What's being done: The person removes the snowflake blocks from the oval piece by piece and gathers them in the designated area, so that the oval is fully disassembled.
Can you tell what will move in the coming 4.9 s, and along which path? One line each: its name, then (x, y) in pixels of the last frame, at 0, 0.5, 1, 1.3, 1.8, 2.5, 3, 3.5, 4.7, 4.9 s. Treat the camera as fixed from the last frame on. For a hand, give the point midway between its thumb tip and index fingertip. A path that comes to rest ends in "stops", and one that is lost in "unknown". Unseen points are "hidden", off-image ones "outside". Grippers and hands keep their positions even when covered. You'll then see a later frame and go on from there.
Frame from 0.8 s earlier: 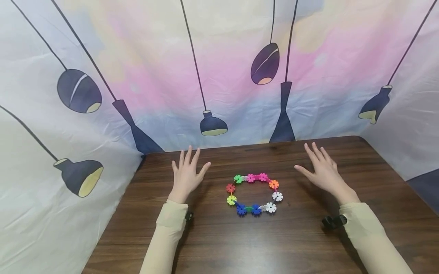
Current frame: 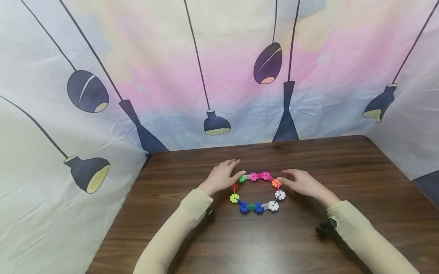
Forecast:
multicolored snowflake block chain: (244, 208) (243, 209) (243, 214) (253, 215) (264, 215) (268, 220) (267, 221) (262, 223) (257, 219) (256, 220)
pink snowflake block: (272, 180) (270, 180) (266, 177) (266, 170) (263, 171) (264, 177) (262, 179) (259, 182) stops
orange snowflake block: (276, 183) (275, 183) (272, 177) (273, 170) (273, 170) (274, 178) (271, 178) hidden hidden hidden
left hand: (237, 167) (255, 175) (256, 176) (256, 171) (254, 171) (252, 180) (251, 185) stops
right hand: (276, 176) (266, 183) (262, 179) (262, 173) (260, 174) (262, 181) (261, 185) (258, 188) stops

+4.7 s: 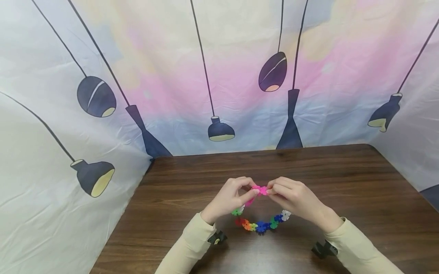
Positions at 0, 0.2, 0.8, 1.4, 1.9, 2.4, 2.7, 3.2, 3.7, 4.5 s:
multicolored snowflake block chain: (261, 227) (260, 227) (258, 225) (256, 225) (258, 229) (257, 232) (261, 237) (262, 235) (263, 233) (273, 243)
pink snowflake block: (265, 190) (264, 189) (264, 188) (264, 187) (264, 191) (264, 190) (265, 195) (266, 193) (277, 187) (278, 182)
left hand: (254, 195) (254, 193) (253, 192) (253, 191) (253, 194) (254, 194) (254, 199) (255, 197) (248, 197) (236, 196)
right hand: (264, 197) (263, 197) (262, 195) (262, 195) (262, 197) (262, 197) (264, 202) (265, 198) (273, 194) (277, 185)

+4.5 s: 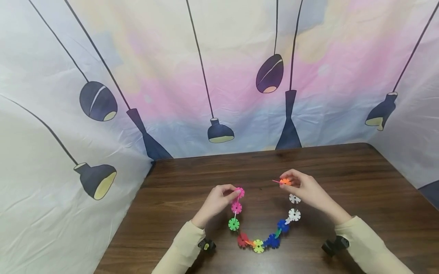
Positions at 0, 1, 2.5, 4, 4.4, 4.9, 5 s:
multicolored snowflake block chain: (272, 241) (280, 249) (275, 256) (269, 261) (267, 263) (270, 260) (270, 260)
pink snowflake block: (276, 181) (270, 187) (262, 194) stops
orange snowflake block: (285, 182) (279, 186) (269, 192) (266, 195) (264, 197) (265, 194) (265, 194)
left hand: (235, 196) (235, 210) (256, 198) stops
right hand: (276, 184) (271, 188) (259, 195) (259, 199) (257, 202) (258, 199) (258, 199)

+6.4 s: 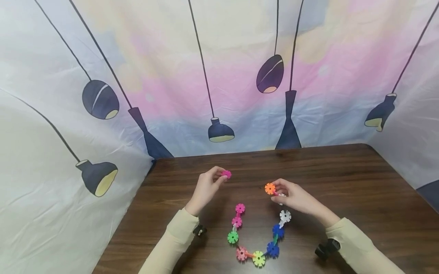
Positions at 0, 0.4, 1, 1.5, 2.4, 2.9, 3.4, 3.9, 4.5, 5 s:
multicolored snowflake block chain: (273, 250) (281, 245) (285, 244) (286, 244) (286, 243) (285, 245) (285, 248) (280, 245) (282, 250) (277, 243)
pink snowflake block: (226, 174) (221, 181) (219, 190) stops
orange snowflake block: (270, 189) (272, 187) (271, 186) (271, 185) (267, 184) (264, 187) (262, 190) (262, 187) (258, 193) (263, 187)
left hand: (222, 176) (215, 182) (211, 191) (210, 191) (244, 184) (258, 192) (261, 197) (261, 193) (258, 199) (262, 192)

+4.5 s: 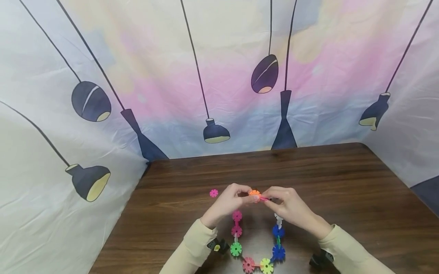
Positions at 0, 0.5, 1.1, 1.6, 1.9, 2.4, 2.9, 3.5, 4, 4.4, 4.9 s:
multicolored snowflake block chain: (279, 253) (274, 245) (279, 250) (272, 244) (274, 246) (281, 247) (282, 245) (284, 246) stops
orange snowflake block: (254, 195) (259, 189) (256, 193) (257, 187) (256, 191) (226, 171) (206, 163) (196, 181) (195, 193) stops
left hand: (254, 201) (258, 194) (254, 200) (258, 192) (256, 197) (226, 177) (203, 168) (190, 185) (187, 197) stops
right hand: (257, 201) (260, 196) (258, 200) (260, 195) stops

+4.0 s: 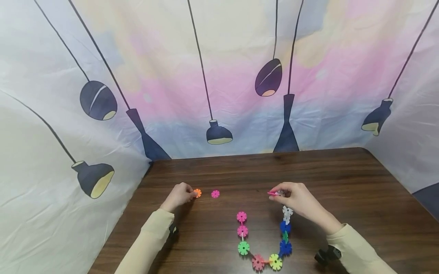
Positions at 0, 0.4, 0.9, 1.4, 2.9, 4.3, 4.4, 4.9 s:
left hand: (189, 197) (189, 196) (187, 196) (191, 193) (253, 197) (252, 199) (253, 200) (251, 202)
right hand: (266, 198) (265, 199) (264, 198) (264, 198) (259, 201) (259, 199) (258, 200) (256, 201)

